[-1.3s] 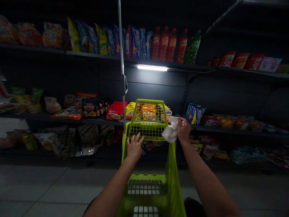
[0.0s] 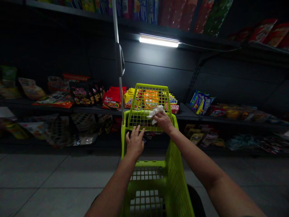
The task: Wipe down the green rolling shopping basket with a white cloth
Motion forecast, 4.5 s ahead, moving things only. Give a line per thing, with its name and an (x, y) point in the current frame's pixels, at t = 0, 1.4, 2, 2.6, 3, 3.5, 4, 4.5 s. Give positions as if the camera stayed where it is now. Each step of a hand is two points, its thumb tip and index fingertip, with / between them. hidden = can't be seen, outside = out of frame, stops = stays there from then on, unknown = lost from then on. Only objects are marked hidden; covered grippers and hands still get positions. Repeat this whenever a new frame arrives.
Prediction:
white cloth: (155, 113) (156, 111) (156, 96) (180, 97) (143, 92) (168, 107) (153, 114) (139, 115)
green rolling shopping basket with mesh lid: (152, 157) (151, 155) (151, 152) (151, 151) (150, 150) (151, 153) stops
right hand: (156, 120)/(152, 118) (149, 120)/(148, 115) (150, 103)/(149, 99) (170, 95)/(169, 94) (138, 97)/(134, 93) (172, 106)/(169, 104) (150, 103)/(151, 103) (133, 126)/(129, 125)

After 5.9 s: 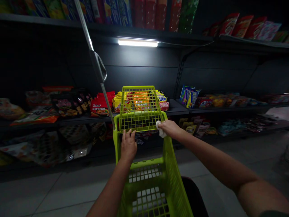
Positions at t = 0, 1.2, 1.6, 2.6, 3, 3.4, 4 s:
white cloth: (161, 129) (153, 120) (145, 111) (155, 106) (145, 102) (144, 108) (148, 125)
right hand: (162, 129)/(159, 129) (156, 119)/(153, 118) (149, 118)/(144, 116) (157, 103)/(153, 97) (142, 108)/(139, 107) (149, 108)/(145, 109) (148, 129)/(142, 126)

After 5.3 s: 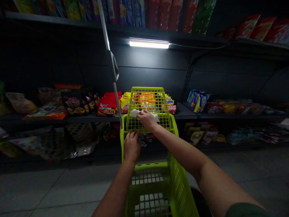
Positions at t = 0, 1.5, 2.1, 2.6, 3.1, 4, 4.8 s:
white cloth: (142, 115) (151, 124) (158, 110) (164, 100) (165, 126) (189, 137) (130, 133)
green rolling shopping basket with mesh lid: (150, 159) (151, 158) (151, 158) (152, 158) (152, 158) (172, 173) (155, 176)
left hand: (136, 140)/(138, 131) (136, 140)/(140, 131) (137, 139)/(140, 131) (138, 139)/(141, 131) (138, 139)/(142, 131) (139, 159)/(135, 150) (143, 213)/(164, 193)
right hand: (139, 120)/(138, 120) (149, 130)/(143, 130) (158, 115)/(153, 113) (166, 102)/(161, 99) (171, 128)/(167, 127) (187, 130)/(181, 126) (130, 140)/(123, 137)

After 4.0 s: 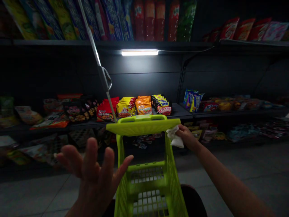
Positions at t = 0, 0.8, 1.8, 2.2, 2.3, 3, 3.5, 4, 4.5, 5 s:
white cloth: (175, 137) (124, 136) (144, 122) (128, 119) (134, 117) (139, 138) (126, 130) (155, 130) (117, 152) (125, 181)
green rolling shopping basket with mesh lid: (145, 168) (146, 175) (144, 164) (142, 162) (142, 162) (145, 172) (143, 174) (144, 176) (143, 175) (143, 178)
left hand: (124, 158)/(106, 149) (135, 208)/(154, 189) (139, 202)/(153, 182) (141, 184)/(152, 181) (139, 187)/(152, 180) (142, 197)/(147, 183) (138, 198)/(135, 177) (137, 195)/(130, 179) (135, 194)/(127, 172) (137, 194)/(115, 171)
right hand: (173, 131)/(169, 127) (124, 143)/(117, 140) (140, 125)/(137, 126) (128, 120)/(125, 117) (138, 118)/(136, 116) (138, 145)/(132, 143) (129, 137)/(125, 133) (159, 133)/(156, 132) (125, 156)/(121, 157) (128, 194)/(128, 193)

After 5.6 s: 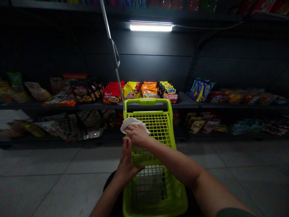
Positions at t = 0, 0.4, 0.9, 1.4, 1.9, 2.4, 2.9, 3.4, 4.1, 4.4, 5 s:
white cloth: (132, 125) (167, 129) (155, 136) (155, 142) (145, 138) (143, 137) (129, 124) (159, 117) (133, 118) (155, 118) (151, 137)
green rolling shopping basket with mesh lid: (150, 151) (151, 151) (150, 150) (150, 148) (150, 149) (149, 150) (150, 149) (151, 149) (144, 147) stops
left hand: (143, 164)/(129, 142) (141, 163)/(132, 142) (140, 163)/(131, 143) (142, 163)/(133, 143) (139, 163)/(143, 150) (138, 165)/(145, 155) (140, 166)/(144, 157) (142, 164)/(145, 160) (138, 165)/(141, 160) (139, 164)/(142, 160) (138, 163)/(128, 144)
right hand: (124, 137)/(125, 132) (167, 127)/(166, 129) (167, 116)/(165, 114) (165, 134)/(160, 132) (149, 132)/(146, 125) (139, 143)/(138, 136) (132, 125)/(129, 122) (159, 118)/(160, 117) (133, 119)/(131, 119) (154, 115)/(153, 115) (154, 140)/(149, 138)

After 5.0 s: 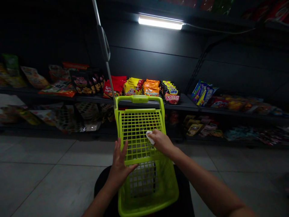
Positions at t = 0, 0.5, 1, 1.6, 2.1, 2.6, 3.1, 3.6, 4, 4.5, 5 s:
white cloth: (150, 137) (152, 118) (153, 123) (162, 119) (166, 158) (167, 129) (147, 130) (130, 128) (136, 136) (133, 137) (140, 116)
left hand: (135, 161)/(127, 142) (135, 160)/(126, 140) (135, 159)/(127, 138) (138, 159)/(130, 138) (138, 159)/(128, 138) (139, 160)/(128, 138) (140, 161)/(126, 139) (140, 161)/(120, 138) stops
right hand: (152, 140)/(148, 137) (153, 121)/(150, 118) (154, 125)/(151, 124) (162, 120)/(160, 118) (167, 156)/(163, 154) (166, 132)/(164, 132) (148, 131)/(143, 128) (131, 132)/(129, 132) (136, 135)/(130, 135) (136, 142)/(132, 141) (141, 118)/(138, 116)

